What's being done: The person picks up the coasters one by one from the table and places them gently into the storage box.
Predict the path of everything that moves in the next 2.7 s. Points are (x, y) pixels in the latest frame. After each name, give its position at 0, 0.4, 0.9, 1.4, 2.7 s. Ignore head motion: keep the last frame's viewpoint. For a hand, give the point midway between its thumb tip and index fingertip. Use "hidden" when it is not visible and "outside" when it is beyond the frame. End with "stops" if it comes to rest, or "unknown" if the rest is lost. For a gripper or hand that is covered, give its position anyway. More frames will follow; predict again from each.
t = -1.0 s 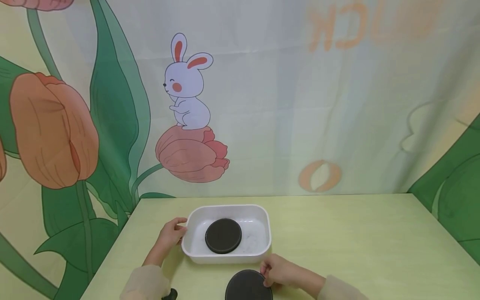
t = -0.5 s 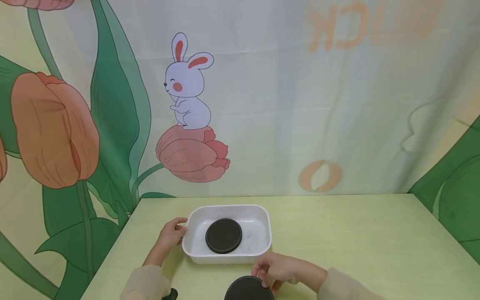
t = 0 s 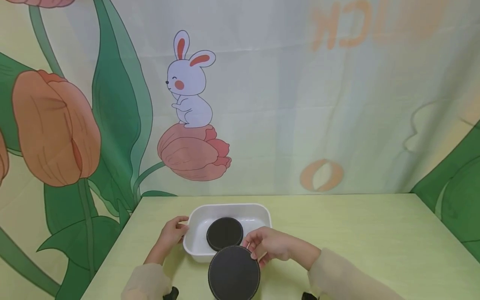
round black coaster: (234, 274) (224, 241) (224, 227) (225, 231) (225, 232)
right hand: (248, 247) (241, 224) (241, 217) (241, 221) (243, 223)

